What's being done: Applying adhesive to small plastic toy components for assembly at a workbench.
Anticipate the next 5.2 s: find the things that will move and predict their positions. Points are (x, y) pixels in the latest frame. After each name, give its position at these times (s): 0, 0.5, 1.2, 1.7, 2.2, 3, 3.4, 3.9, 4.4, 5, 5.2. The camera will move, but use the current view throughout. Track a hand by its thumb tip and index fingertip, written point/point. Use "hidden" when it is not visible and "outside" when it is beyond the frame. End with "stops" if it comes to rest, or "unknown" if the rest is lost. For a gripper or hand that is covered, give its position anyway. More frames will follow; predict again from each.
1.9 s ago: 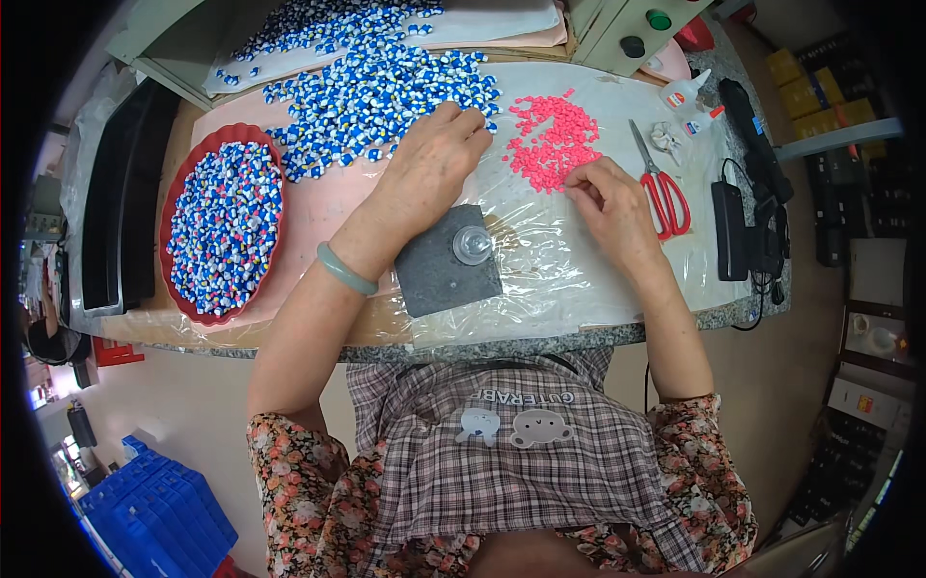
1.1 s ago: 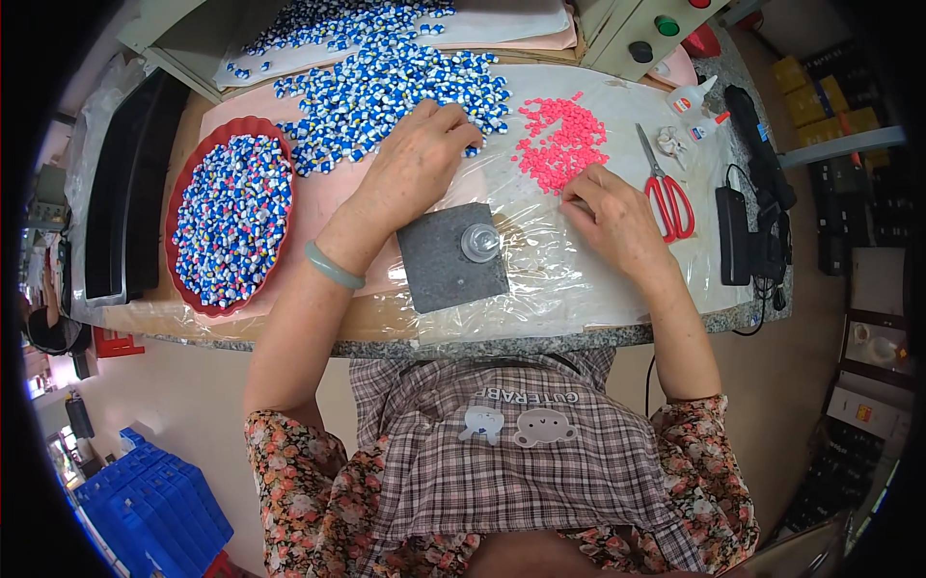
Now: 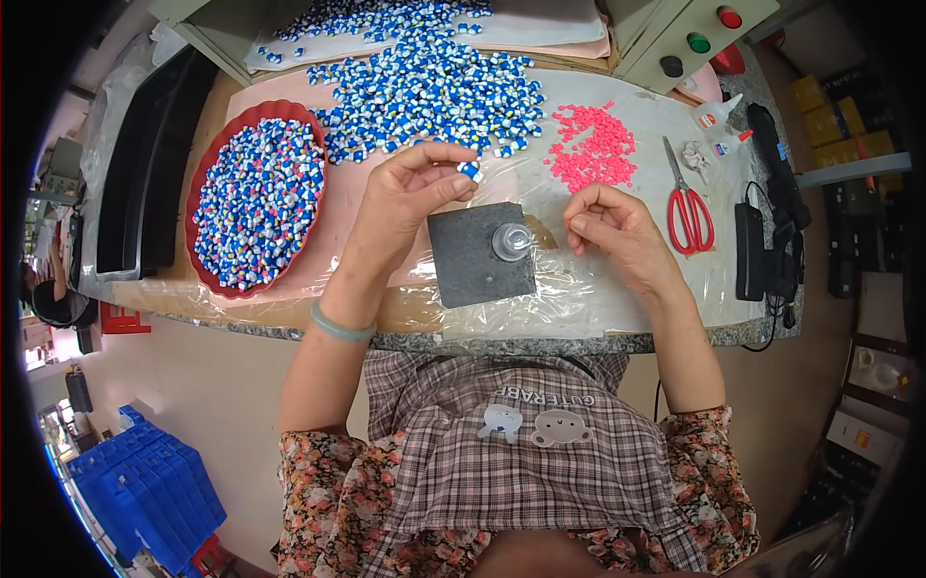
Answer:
blue and white toy piece: (469, 171) (453, 218) (448, 239) (457, 244) (490, 253) (513, 268) (514, 275) (227, 249) hidden hidden hidden
tiny pink plastic part: (566, 223) (555, 231) (540, 239) (536, 238) (537, 243) (522, 268) hidden hidden hidden hidden hidden
left hand: (465, 183)/(470, 156) (449, 229)/(457, 198) (433, 228)/(451, 228) (450, 245)/(457, 226) (485, 264)/(487, 238) (512, 277)/(514, 257) (511, 282)/(515, 266) (243, 236)/(235, 221) (478, 165)/(491, 152) (501, 159)/(519, 148) (476, 157)/(499, 143)
right hand: (574, 220)/(568, 217) (561, 226)/(557, 224) (545, 240)/(557, 227) (540, 238)/(559, 225) (541, 241)/(561, 227) (528, 265)/(545, 251) (526, 273)/(544, 262) (605, 200)/(604, 193) (597, 216)/(596, 208) (585, 213)/(593, 208) (565, 218)/(570, 211)

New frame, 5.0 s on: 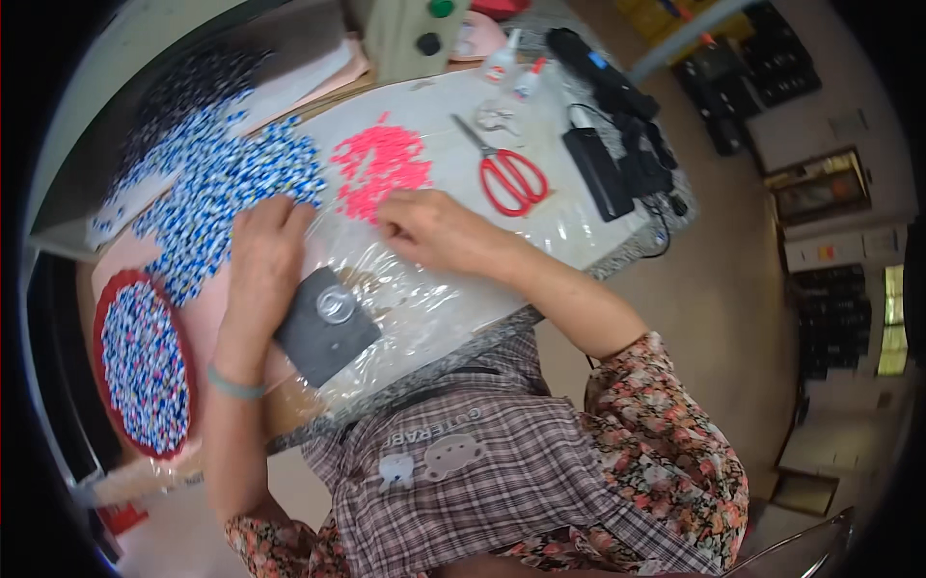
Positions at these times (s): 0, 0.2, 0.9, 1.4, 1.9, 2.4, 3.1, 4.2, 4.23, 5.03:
blue and white toy piece: hidden hidden (283, 336) (299, 343) (320, 350) (344, 351) (343, 352) (331, 350) (331, 350) (346, 335)
tiny pink plastic part: hidden hidden (372, 271) (368, 283) (374, 297) (368, 341) (366, 339) (358, 291) (358, 291) (356, 328)
left hand: (300, 231)/(311, 212) (275, 244)/(285, 221) (291, 345)/(284, 324) (306, 352)/(301, 331) (328, 357)/(322, 337) (360, 349)/(351, 343) (354, 349)/(346, 343) (332, 359)/(327, 337) (332, 358)/(327, 338) (348, 347)/(336, 328)
right hand: (399, 236)/(403, 228) (382, 251)/(382, 243) (377, 274)/(373, 265) (374, 280)/(371, 272) (379, 300)/(378, 279) (374, 346)/(370, 322) (370, 343)/(368, 321) (361, 286)/(370, 261) (360, 286)/(370, 261) (361, 324)/(369, 291)

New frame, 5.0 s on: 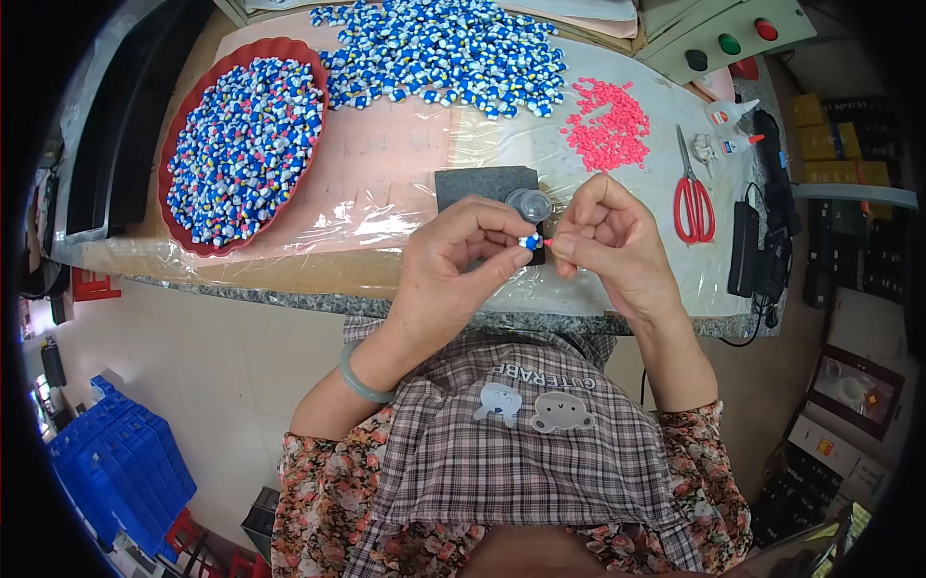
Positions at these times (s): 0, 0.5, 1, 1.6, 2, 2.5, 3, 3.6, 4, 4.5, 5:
blue and white toy piece: (531, 243) (531, 247) (438, 215) hidden hidden hidden hidden hidden hidden hidden hidden
tiny pink plastic part: (547, 243) (541, 247) (452, 212) hidden hidden hidden hidden hidden hidden hidden hidden
blue and white toy piece: hidden hidden hidden hidden hidden hidden (482, 135) (488, 199) (527, 227) (531, 241) (283, 171)
tiny pink plastic part: hidden hidden hidden hidden (597, 197) (580, 205) (558, 213) (554, 212) (541, 230) (540, 241) (296, 169)
left hand: (523, 255)/(525, 230) (526, 256)/(526, 239) (435, 224)/(435, 206) (381, 152)/(393, 124) (498, 112)/(510, 102) (507, 123)/(514, 116) (483, 143)/(487, 125) (484, 210)/(492, 182) (520, 238)/(521, 213) (524, 246)/(529, 230) (284, 179)/(279, 161)
right hand: (557, 243)/(583, 220) (547, 246)/(573, 224) (599, 207)/(606, 201) (614, 179)/(617, 175) (603, 197)/(600, 195) (583, 209)/(578, 201) (562, 214)/(571, 202) (558, 216)/(577, 200) (549, 231)/(571, 213) (542, 240)/(565, 223) (615, 188)/(619, 179)

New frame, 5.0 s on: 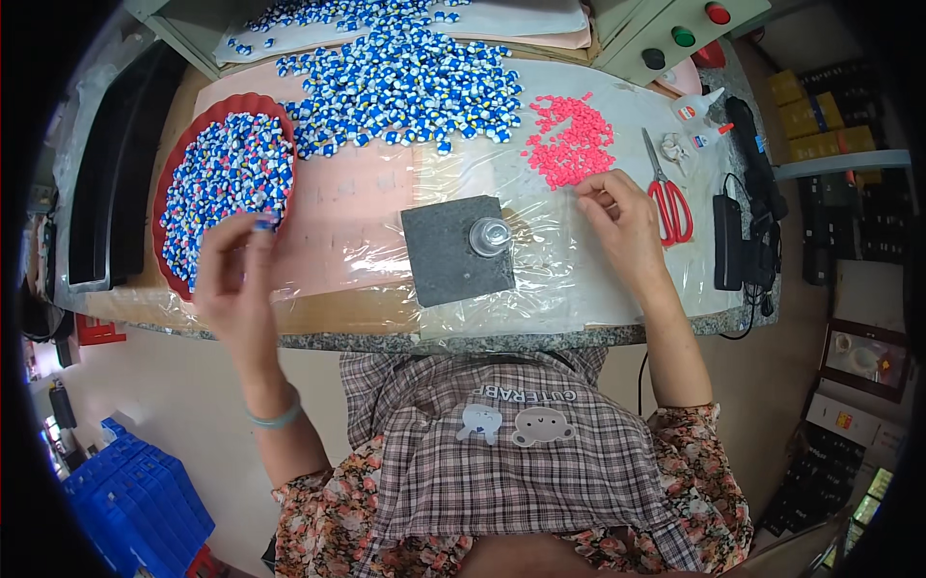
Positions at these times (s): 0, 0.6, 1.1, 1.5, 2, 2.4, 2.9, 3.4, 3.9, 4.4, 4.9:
blue and white toy piece: (444, 146) (444, 146) (446, 166) (448, 183) (447, 208) (448, 228) (480, 246) (492, 259) (366, 232) hidden hidden
tiny pink plastic part: hidden hidden hidden (536, 225) (519, 236) (515, 235) (512, 250) (502, 258) (375, 231) hidden hidden
left hand: (263, 233)/(257, 217) (396, 176)/(408, 158) (441, 155)/(452, 144) (447, 191)/(454, 170) (445, 221)/(452, 195) (444, 238)/(451, 212) (477, 259)/(479, 235) (490, 267)/(489, 248) (366, 240)/(367, 222) (330, 202)/(333, 176) (485, 138)/(501, 129)
right hand: (582, 203)/(585, 193) (568, 200)/(567, 194) (558, 220)/(557, 213) (542, 230)/(541, 221) (524, 237)/(538, 221) (517, 239)/(533, 224) (517, 256)/(536, 233) (506, 262)/(527, 241) (577, 202)/(587, 196) (562, 188)/(563, 180) (549, 197)/(552, 191)

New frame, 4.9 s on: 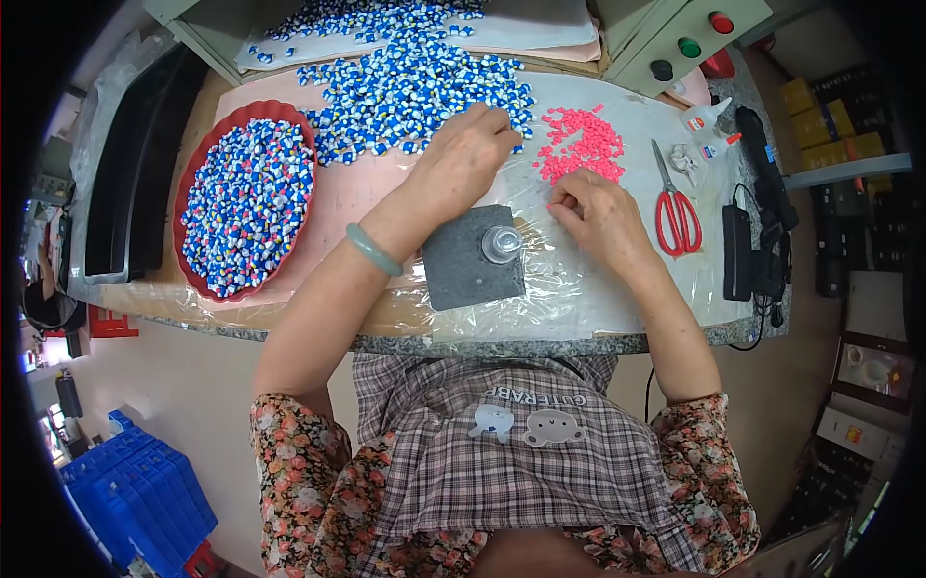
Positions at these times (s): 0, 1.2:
blue and white toy piece: (517, 149) (472, 170)
left hand: (499, 149)/(513, 141) (469, 179)/(471, 159)
right hand: (560, 207)/(563, 201) (549, 234)/(549, 228)

